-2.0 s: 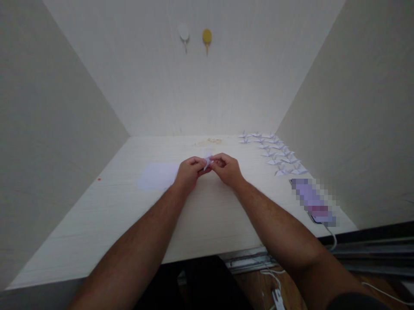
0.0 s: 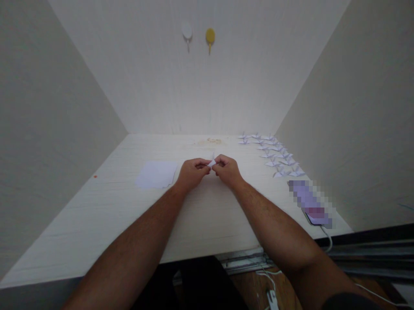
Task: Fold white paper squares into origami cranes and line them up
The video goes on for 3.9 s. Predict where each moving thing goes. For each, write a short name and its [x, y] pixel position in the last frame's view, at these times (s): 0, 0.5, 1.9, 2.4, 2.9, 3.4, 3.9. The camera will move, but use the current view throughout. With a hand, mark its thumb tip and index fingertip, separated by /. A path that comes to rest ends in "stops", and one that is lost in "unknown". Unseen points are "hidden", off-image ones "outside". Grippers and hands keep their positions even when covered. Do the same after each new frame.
left hand: [212, 168]/[212, 164] [209, 169]/[211, 157] [211, 167]/[212, 153] [207, 163]/[209, 155] [204, 162]/[206, 155] [207, 163]/[209, 158] [211, 165]/[213, 158]

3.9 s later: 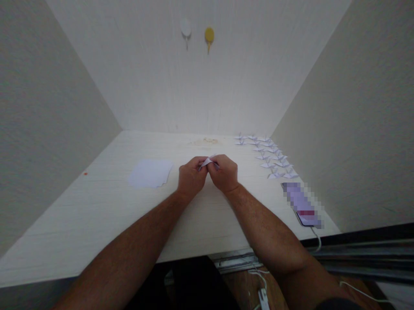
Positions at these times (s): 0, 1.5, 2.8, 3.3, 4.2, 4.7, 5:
partly folded white origami paper: [208, 162] [199, 157] [200, 161] [199, 162] [199, 165] stops
left hand: [207, 165]/[209, 159] [202, 163]/[197, 153] [203, 162]/[200, 161] [206, 162]/[201, 163] [205, 162]/[202, 163] [201, 158]/[201, 161] [200, 158]/[199, 159]
right hand: [211, 161]/[208, 163] [208, 164]/[204, 160] [208, 165]/[204, 163] [206, 162]/[205, 162] [203, 165]/[207, 164] stops

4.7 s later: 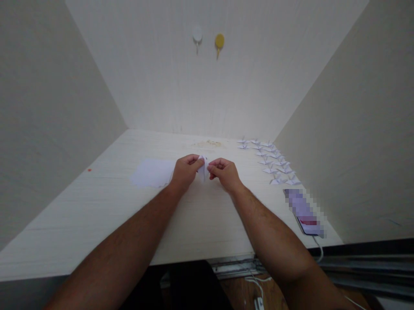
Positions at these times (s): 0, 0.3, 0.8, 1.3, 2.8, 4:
partly folded white origami paper: [203, 168] [202, 169] [202, 169] [204, 169] [215, 163] [215, 166]
left hand: [205, 160]/[204, 163] [204, 160]/[203, 161] [204, 159]/[205, 160] [210, 166]/[206, 167] [213, 166]/[211, 161] [214, 170]/[214, 162]
right hand: [207, 167]/[210, 167] [206, 169]/[210, 169] [206, 170]/[208, 170] [205, 169]/[209, 170] [211, 164]/[213, 167] [216, 163]/[216, 162]

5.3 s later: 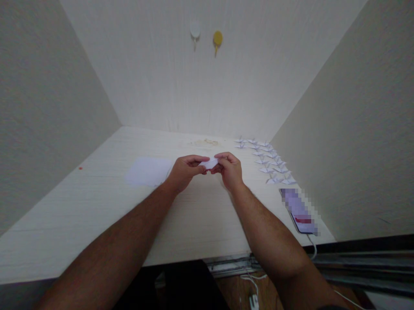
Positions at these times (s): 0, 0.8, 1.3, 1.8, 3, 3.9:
right hand: [218, 160]/[216, 158] [209, 162]/[212, 158] [211, 160]/[211, 160] [211, 158]/[212, 160] [213, 158]/[215, 161] [212, 160]/[213, 165]

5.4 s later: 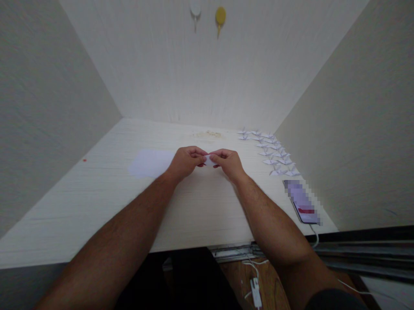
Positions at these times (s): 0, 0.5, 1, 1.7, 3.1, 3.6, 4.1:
left hand: [209, 158]/[207, 156] [208, 158]/[205, 155] [204, 157]/[202, 153] [199, 150]/[199, 147] [211, 159]/[207, 160] [210, 161]/[208, 164] [207, 160]/[206, 162]

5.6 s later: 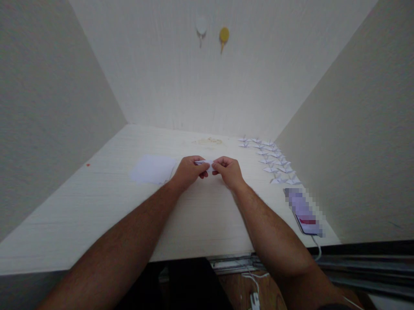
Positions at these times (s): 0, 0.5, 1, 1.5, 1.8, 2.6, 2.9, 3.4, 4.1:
right hand: [210, 164]/[213, 166] [210, 165]/[213, 168] [210, 165]/[214, 168] [212, 164]/[213, 165] [214, 162]/[213, 156] [212, 166]/[211, 168] [212, 168]/[209, 171] [212, 168]/[207, 167] [211, 163]/[212, 165]

